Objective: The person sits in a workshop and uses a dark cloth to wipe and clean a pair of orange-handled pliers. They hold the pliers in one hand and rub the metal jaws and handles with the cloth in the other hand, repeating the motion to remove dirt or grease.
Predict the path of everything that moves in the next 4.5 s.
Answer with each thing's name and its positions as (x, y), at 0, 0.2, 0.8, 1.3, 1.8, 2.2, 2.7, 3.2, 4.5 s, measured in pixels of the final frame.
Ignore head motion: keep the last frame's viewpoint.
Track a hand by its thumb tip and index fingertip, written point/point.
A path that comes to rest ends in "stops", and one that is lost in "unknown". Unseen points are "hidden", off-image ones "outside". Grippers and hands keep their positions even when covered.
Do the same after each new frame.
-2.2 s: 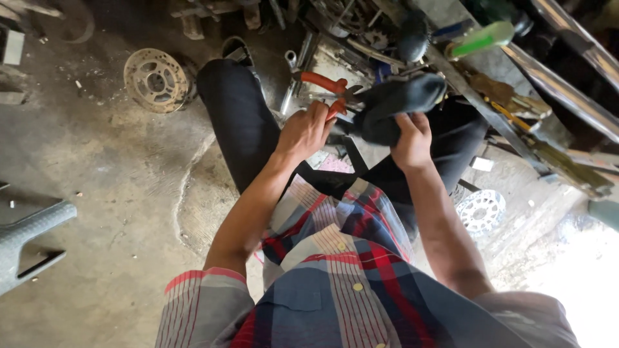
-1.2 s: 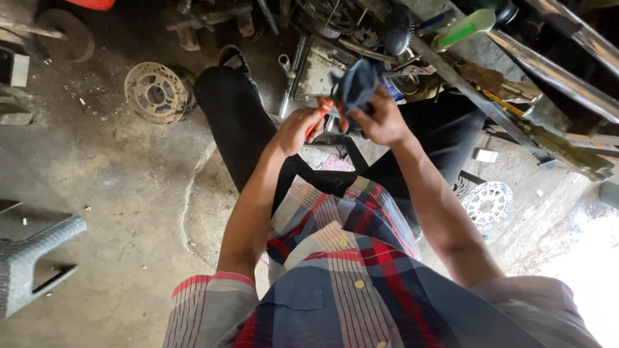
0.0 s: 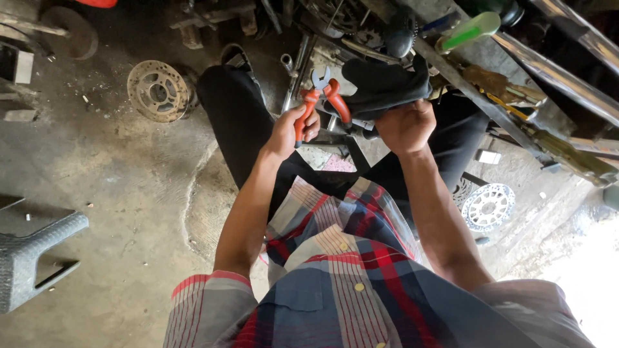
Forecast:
orange-handled pliers: (321, 98) (313, 96) (294, 76) (301, 77) (262, 59) (282, 74) (319, 107) (327, 108) (288, 94)
dark cloth: (385, 87) (382, 90) (345, 107) (326, 101) (328, 117) (364, 104) (346, 118) (348, 128) (341, 116)
left hand: (302, 105)/(307, 122) (293, 105)/(313, 107) (321, 107)/(301, 106) (324, 99)/(307, 87) (292, 89)/(278, 87) (275, 86)/(279, 89) (321, 110)/(322, 126) (320, 111)/(318, 111) (299, 95)/(297, 107)
right hand: (421, 99)/(394, 78) (420, 108)/(393, 75) (387, 92)/(351, 85) (334, 113)/(331, 110) (342, 115)/(329, 107) (365, 97)/(356, 100) (327, 115)/(326, 110) (337, 117)/(321, 108) (319, 125)/(323, 121)

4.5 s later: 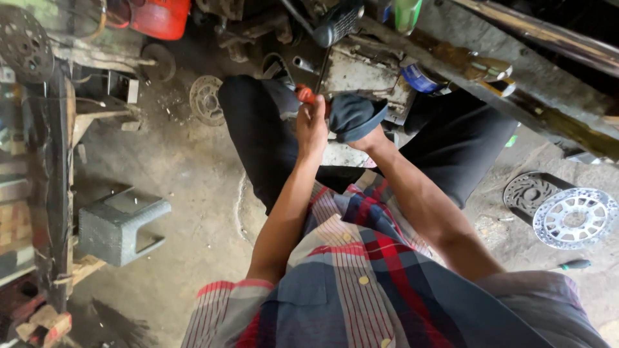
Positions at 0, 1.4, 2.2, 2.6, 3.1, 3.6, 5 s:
orange-handled pliers: (309, 99) (332, 95) (355, 97) (348, 93) (342, 96) (329, 89) (329, 92)
dark cloth: (355, 116) (364, 112) (375, 110) (370, 106) (372, 108) (366, 109) (365, 107)
left hand: (319, 98)/(320, 109) (339, 116)/(329, 105) (346, 124)/(335, 125) (329, 127)/(324, 118) (338, 128)/(332, 129) (328, 119)/(319, 121) (330, 125)/(322, 116)
right hand: (334, 126)/(337, 122) (331, 116)/(327, 114) (369, 85)/(365, 93) (370, 83)/(356, 76) (362, 90)/(341, 87) (358, 95)/(355, 96) (344, 110)/(353, 97)

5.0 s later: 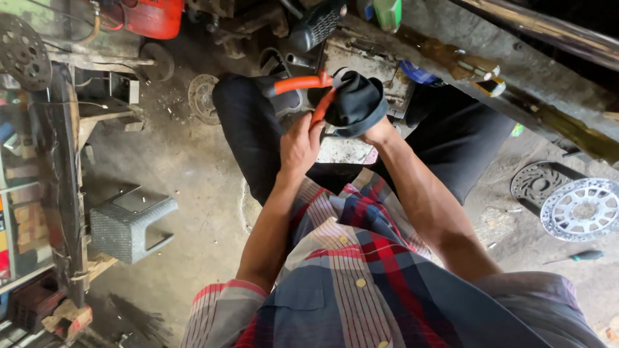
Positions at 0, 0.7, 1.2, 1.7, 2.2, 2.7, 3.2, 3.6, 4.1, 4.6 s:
orange-handled pliers: (319, 90) (337, 92) (303, 88) (324, 96) (325, 100) (314, 106) (313, 85) (298, 92) (269, 95) (281, 100)
dark cloth: (356, 103) (356, 116) (378, 87) (355, 111) (358, 129) (347, 119) (335, 121) (343, 112) (325, 130) (343, 116)
left hand: (322, 123)/(313, 115) (321, 121)/(334, 132) (282, 112)/(304, 123) (299, 115)/(315, 133) (314, 106)/(321, 97) (314, 108)/(317, 107) (303, 90)/(295, 72) (296, 97)/(293, 83) (252, 103)/(278, 99) (262, 104)/(283, 115)
right hand: (334, 108)/(343, 94) (334, 120)/(324, 86) (388, 63)/(370, 64) (331, 98)/(329, 95) (339, 119)/(334, 106) (320, 112)/(315, 100) (317, 126)/(314, 107) (323, 118)/(330, 106) (324, 141)/(316, 123) (321, 131)/(328, 96)

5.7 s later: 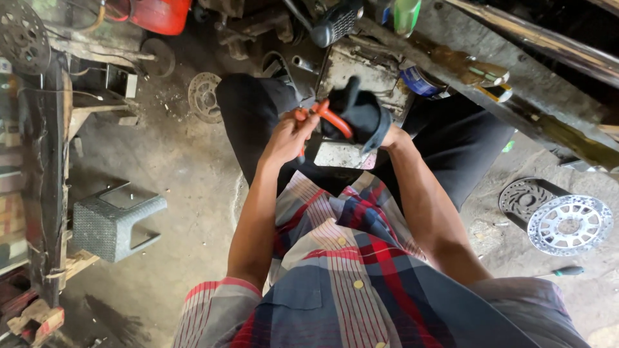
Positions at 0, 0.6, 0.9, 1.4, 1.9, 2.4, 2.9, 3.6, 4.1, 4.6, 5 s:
orange-handled pliers: (315, 118) (330, 117) (333, 117) (343, 113) (329, 102) (325, 97) (323, 90) (323, 106) (338, 98) (329, 96) (340, 97)
dark cloth: (361, 115) (359, 125) (362, 124) (362, 131) (356, 115) (352, 112) (360, 117) (364, 101) (357, 113) (371, 96) (365, 103)
left hand: (317, 114)/(324, 110) (335, 125)/(332, 117) (338, 127)/(326, 125) (324, 125)/(328, 114) (321, 119)/(313, 115) (318, 110)/(316, 114) (312, 95)/(291, 92) (335, 116)/(327, 117) (337, 117)/(337, 118) (336, 118)/(332, 117) (343, 118)/(340, 119)
right hand: (346, 123)/(338, 120) (340, 121)/(340, 121) (341, 115)/(335, 114) (339, 143)/(335, 125) (331, 129)/(329, 112) (333, 123)/(337, 119) (338, 108)/(341, 100) (355, 91)/(344, 91) (342, 92)/(335, 93) (363, 87)/(345, 94) (356, 91)/(342, 84)

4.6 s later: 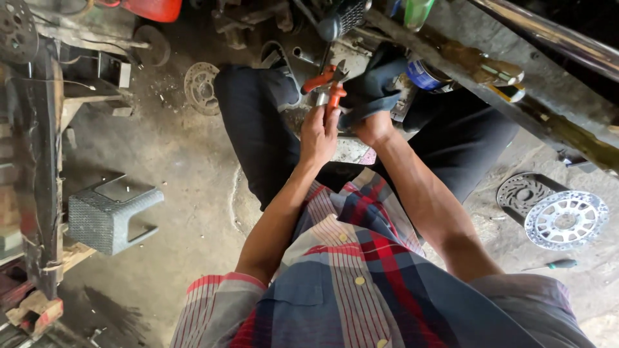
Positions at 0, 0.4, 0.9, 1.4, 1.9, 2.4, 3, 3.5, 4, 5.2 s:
orange-handled pliers: (330, 88) (342, 89) (342, 92) (339, 90) (343, 90) (330, 85) (328, 88) (312, 82) (300, 85) (332, 90)
dark cloth: (373, 88) (367, 95) (369, 96) (373, 96) (372, 95) (368, 91) (370, 90) (370, 87) (393, 100) (370, 96)
left hand: (337, 110)/(333, 109) (344, 111)/(341, 112) (340, 114)/(335, 109) (345, 117)/(334, 108) (346, 116)/(342, 113) (336, 111)/(326, 100) (335, 112)/(325, 104) (319, 104)/(315, 99) (306, 106)/(303, 103) (336, 117)/(326, 106)
right hand: (366, 78)/(346, 85) (358, 83)/(344, 75) (354, 81)/(343, 79) (353, 87)/(350, 80) (352, 96)/(346, 76) (354, 80)/(351, 86) (351, 88)/(355, 85) (372, 67)/(350, 73) (354, 119)/(352, 98) (346, 94)/(346, 81)

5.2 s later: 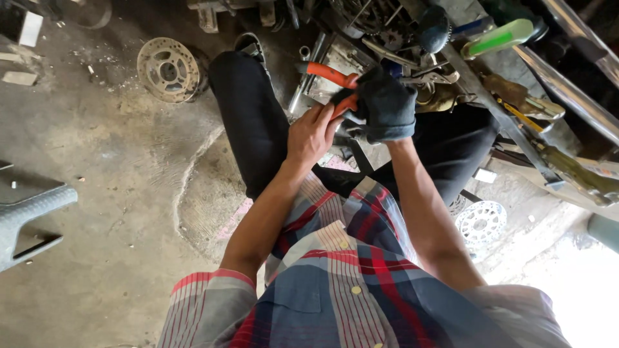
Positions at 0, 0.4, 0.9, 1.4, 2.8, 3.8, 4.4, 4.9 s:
orange-handled pliers: (341, 91) (348, 100) (340, 108) (351, 119) (343, 118) (345, 112) (351, 99) (349, 100)
dark cloth: (384, 104) (396, 110) (394, 107) (392, 116) (385, 113) (381, 110) (386, 118) (383, 119)
left hand: (340, 118)/(331, 105) (346, 128)/(337, 114) (333, 119)/(333, 121) (339, 119)/(338, 135) (337, 116)/(339, 134) (335, 117)/(334, 134) (345, 118)/(342, 124) (350, 127)/(341, 117)
right hand: (359, 98)/(363, 85) (364, 108)/(370, 96) (366, 133)/(367, 120) (373, 107)/(375, 108) (353, 98)/(356, 93) (348, 121)/(360, 105) (360, 107)/(361, 99) (350, 123)/(358, 114)

